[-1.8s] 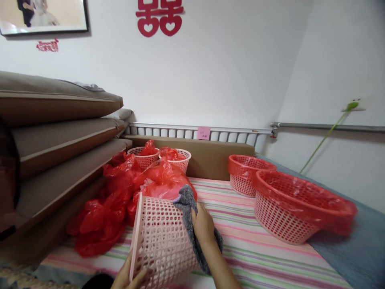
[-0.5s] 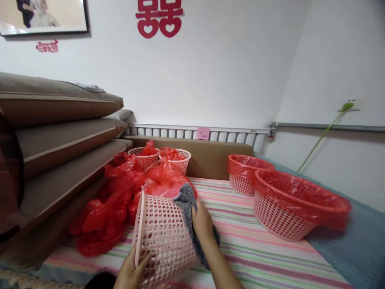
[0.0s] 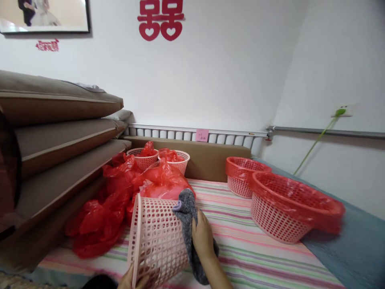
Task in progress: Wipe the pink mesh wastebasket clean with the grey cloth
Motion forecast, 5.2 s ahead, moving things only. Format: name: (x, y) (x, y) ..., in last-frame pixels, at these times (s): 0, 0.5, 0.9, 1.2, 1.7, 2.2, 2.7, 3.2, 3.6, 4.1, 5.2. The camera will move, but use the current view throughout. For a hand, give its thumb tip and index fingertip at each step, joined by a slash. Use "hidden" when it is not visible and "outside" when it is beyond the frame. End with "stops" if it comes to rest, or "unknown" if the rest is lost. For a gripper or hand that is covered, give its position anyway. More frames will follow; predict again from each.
pink mesh wastebasket: (159, 238) (160, 240) (160, 242) (162, 239) (165, 239) (158, 242) (161, 239) (165, 239) (168, 238) (168, 234) (169, 235)
grey cloth: (189, 222) (187, 218) (190, 228) (187, 217) (185, 209) (184, 225) (186, 218) (186, 211) (196, 230) (194, 227) (196, 222)
right hand: (195, 218)/(194, 208) (194, 214)/(193, 207) (198, 229)/(198, 215) (193, 210)/(191, 206) (189, 203)/(189, 203) (191, 226)/(191, 214) (193, 215)/(190, 206) (192, 207)/(190, 204) (205, 234)/(207, 220) (202, 233)/(204, 219) (204, 225)/(205, 214)

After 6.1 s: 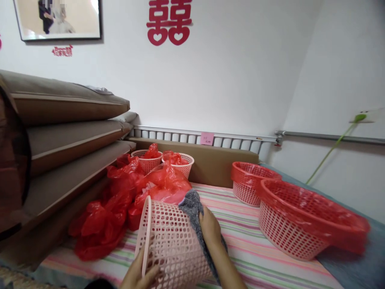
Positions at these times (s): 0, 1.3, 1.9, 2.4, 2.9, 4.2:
pink mesh wastebasket: (172, 242) hidden (172, 245) (175, 243) (178, 246) (179, 246)
grey cloth: (195, 215) (192, 218) (198, 231) (199, 221) (196, 213) (196, 213)
right hand: (202, 212)/(199, 209) (201, 216)/(197, 213) (208, 236)/(207, 222) (207, 220)/(204, 214) (204, 208)/(206, 200) (203, 209)/(202, 209)

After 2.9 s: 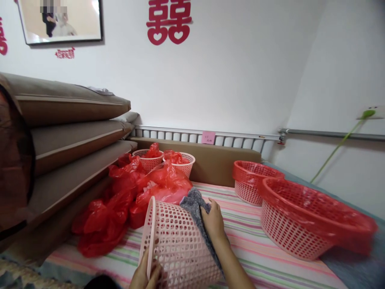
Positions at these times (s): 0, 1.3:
right hand: (203, 207)/(206, 199) (203, 208)/(202, 208)

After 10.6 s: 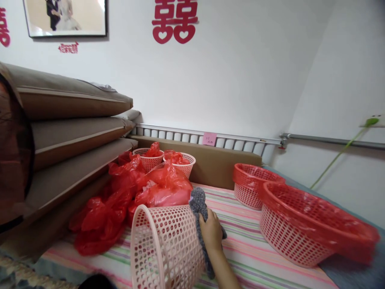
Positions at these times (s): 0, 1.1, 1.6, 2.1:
grey cloth: (199, 214) (168, 225) (201, 211) (201, 213)
right hand: (202, 213)/(203, 208) (167, 235)/(165, 224) (204, 210)/(206, 205) (204, 212)/(206, 207)

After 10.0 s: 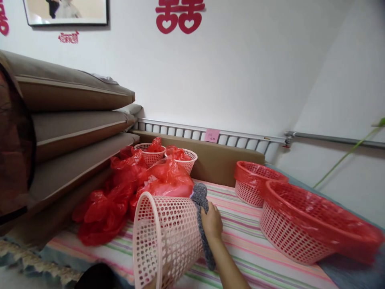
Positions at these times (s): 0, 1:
grey cloth: (201, 206) (166, 221)
right hand: (204, 207)/(206, 201) (163, 227)/(162, 217)

